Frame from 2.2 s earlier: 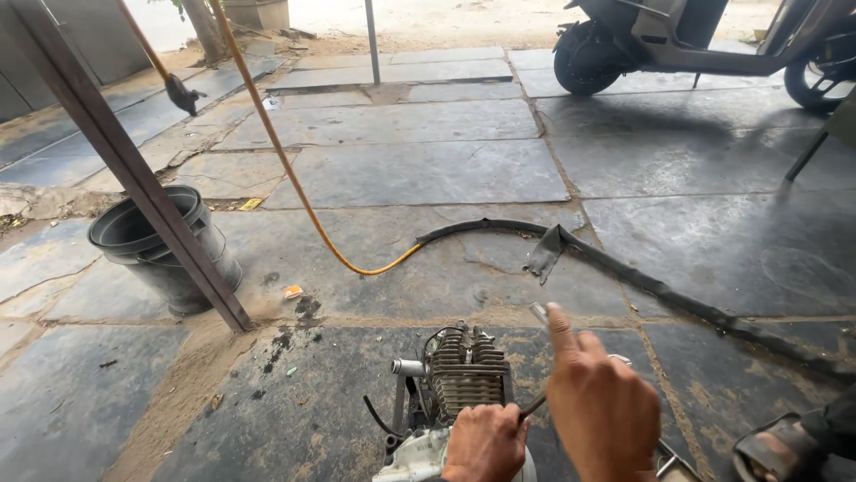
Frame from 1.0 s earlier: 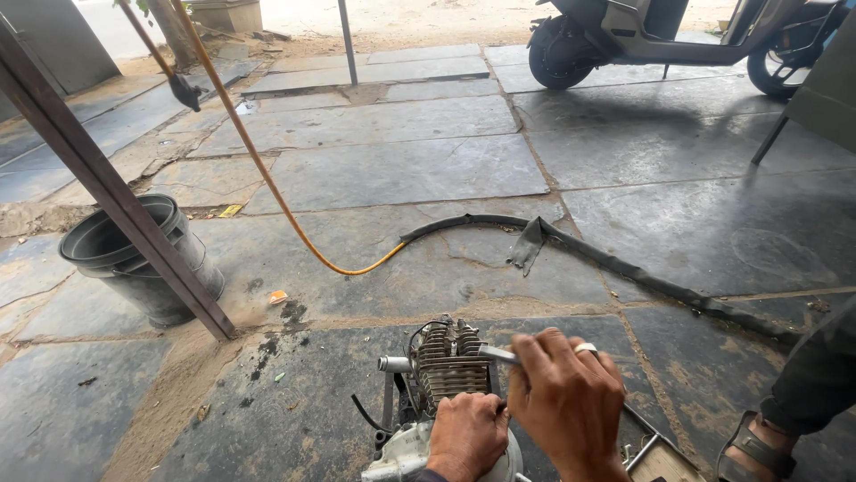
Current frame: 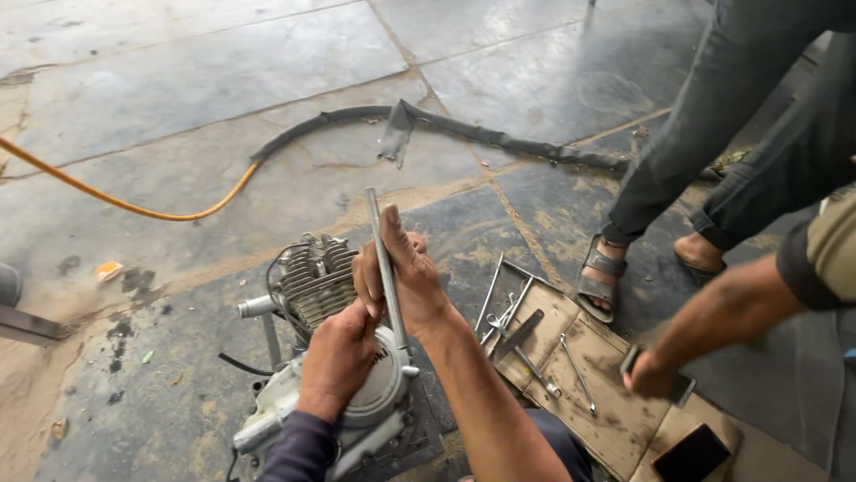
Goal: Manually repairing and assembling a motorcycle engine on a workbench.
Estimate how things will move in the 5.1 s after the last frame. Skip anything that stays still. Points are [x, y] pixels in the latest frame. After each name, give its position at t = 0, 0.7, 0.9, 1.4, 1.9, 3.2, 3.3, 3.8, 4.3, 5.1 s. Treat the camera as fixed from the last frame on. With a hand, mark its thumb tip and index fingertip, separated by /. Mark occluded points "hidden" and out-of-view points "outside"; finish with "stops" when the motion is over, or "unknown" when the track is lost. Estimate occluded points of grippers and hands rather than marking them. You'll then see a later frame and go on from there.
metal T-handle socket wrench: [387, 274] [402, 256] [405, 250] [390, 239] [384, 259] [406, 261] [398, 266] [404, 255] [392, 258] [392, 261]
left hand: [377, 308]/[371, 312] [392, 302]/[379, 307] [384, 303]/[371, 314] [378, 301]/[369, 315] [375, 310]/[371, 323] stops
right hand: [398, 213]/[382, 288] [434, 229]/[401, 232] [380, 262]/[417, 230] [402, 200]/[381, 226] [395, 243]/[374, 240] [372, 255]/[407, 232] [437, 232]/[397, 247] [369, 253]/[408, 234] [397, 234]/[403, 213] [386, 201]/[378, 237]

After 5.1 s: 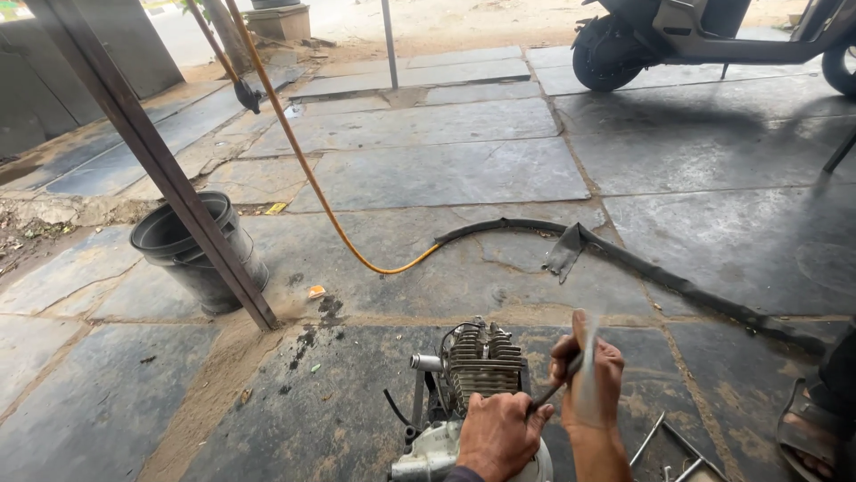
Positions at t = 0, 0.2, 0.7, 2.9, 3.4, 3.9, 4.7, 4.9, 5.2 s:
metal T-handle socket wrench: [567, 375] [570, 374] [565, 373] [573, 349] [572, 375] [578, 377] [562, 372] [566, 363] [568, 371]
right hand: [580, 321]/[560, 349] [599, 352]/[570, 356] [592, 349]/[568, 347] [582, 356]/[567, 336] [598, 355]/[573, 349] [595, 332]/[558, 354] [586, 345]/[555, 349] [568, 360]/[587, 342] [613, 348]/[572, 355]

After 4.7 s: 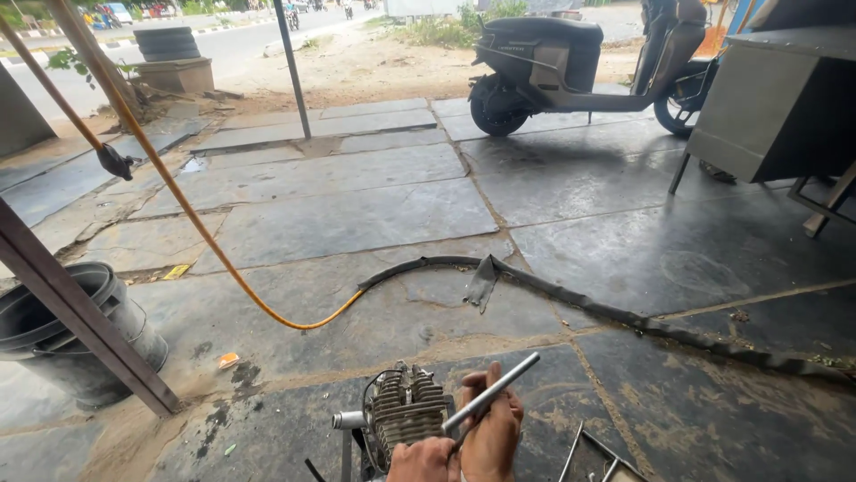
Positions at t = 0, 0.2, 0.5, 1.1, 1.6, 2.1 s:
metal T-handle socket wrench: [481, 402] [482, 392] [486, 400] [485, 375] [475, 396] [489, 396]
left hand: [458, 454]/[451, 453] [462, 453]/[456, 456] [465, 456]/[448, 455] [458, 443]/[451, 438] [466, 448]/[467, 415] [467, 448]/[454, 443]
right hand: [495, 373]/[469, 382] [478, 391]/[494, 371] [517, 372]/[485, 385] [487, 381]/[479, 375] [482, 354]/[466, 384] [475, 401]/[491, 382]

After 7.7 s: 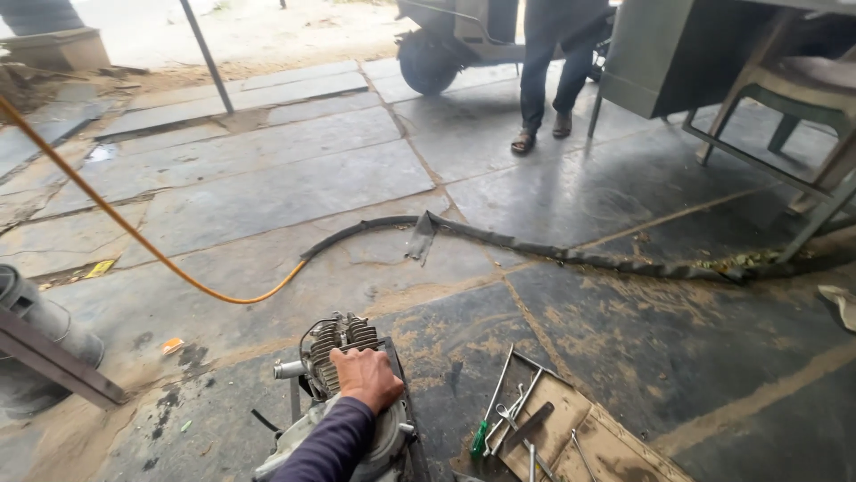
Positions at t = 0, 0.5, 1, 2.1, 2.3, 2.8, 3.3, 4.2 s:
metal T-handle socket wrench: hidden [494, 419] [457, 386] [432, 361] [422, 370] [419, 369] [426, 367] [430, 382]
left hand: [381, 374]/[376, 378] [406, 423]/[401, 413] [420, 413]/[393, 420] [412, 412]/[389, 420] [409, 411]/[387, 420] [411, 410]/[385, 421] [412, 408]/[393, 419] [411, 416]/[388, 425]

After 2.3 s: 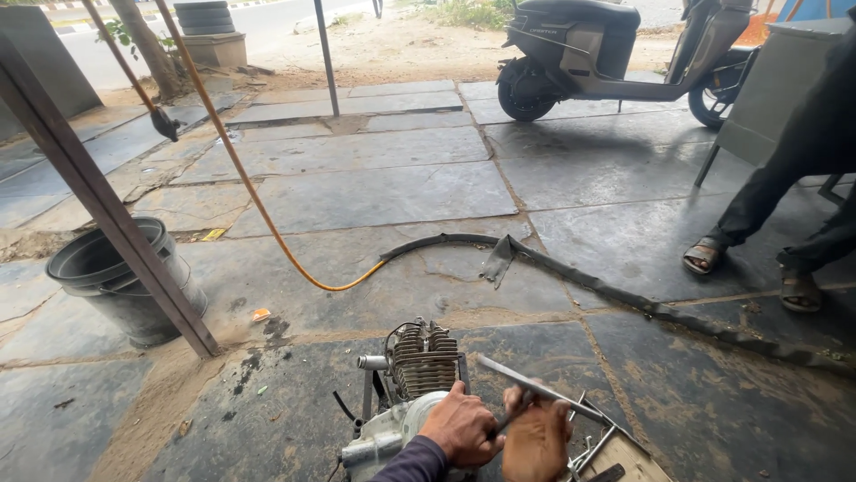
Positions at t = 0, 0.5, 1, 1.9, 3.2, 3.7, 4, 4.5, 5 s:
left hand: [500, 440]/[475, 443] [503, 439]/[473, 444] [504, 437]/[481, 444] [501, 446]/[475, 449] [517, 448]/[480, 449] [513, 429]/[523, 413] [513, 428]/[511, 423] [510, 426]/[514, 409] [513, 429]/[515, 418]
right hand: [562, 388]/[534, 387] [565, 384]/[537, 386] [515, 400]/[540, 382] [554, 379]/[519, 384] [521, 408]/[527, 402] [537, 411]/[536, 386] [512, 418]/[519, 392] [519, 416]/[519, 392] [507, 422]/[512, 411]

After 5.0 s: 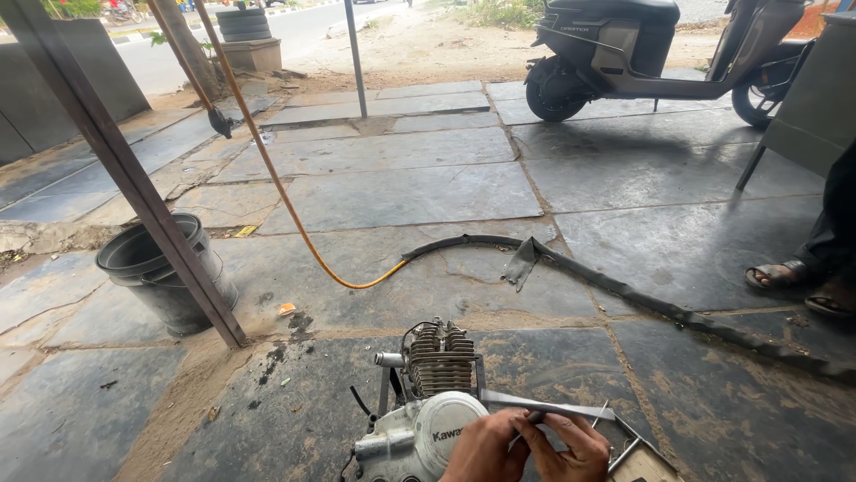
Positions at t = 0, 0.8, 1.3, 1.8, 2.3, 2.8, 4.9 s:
left hand: [527, 429]/[530, 418] [522, 434]/[523, 413] [522, 433]/[512, 411] [520, 426]/[515, 416] [524, 422]/[511, 411] [530, 428]/[520, 419] outside
right hand: [522, 422]/[528, 411] [531, 420]/[530, 401] [526, 424]/[527, 409] [521, 424]/[530, 405] [519, 417]/[525, 388] [522, 419]/[526, 389] unknown

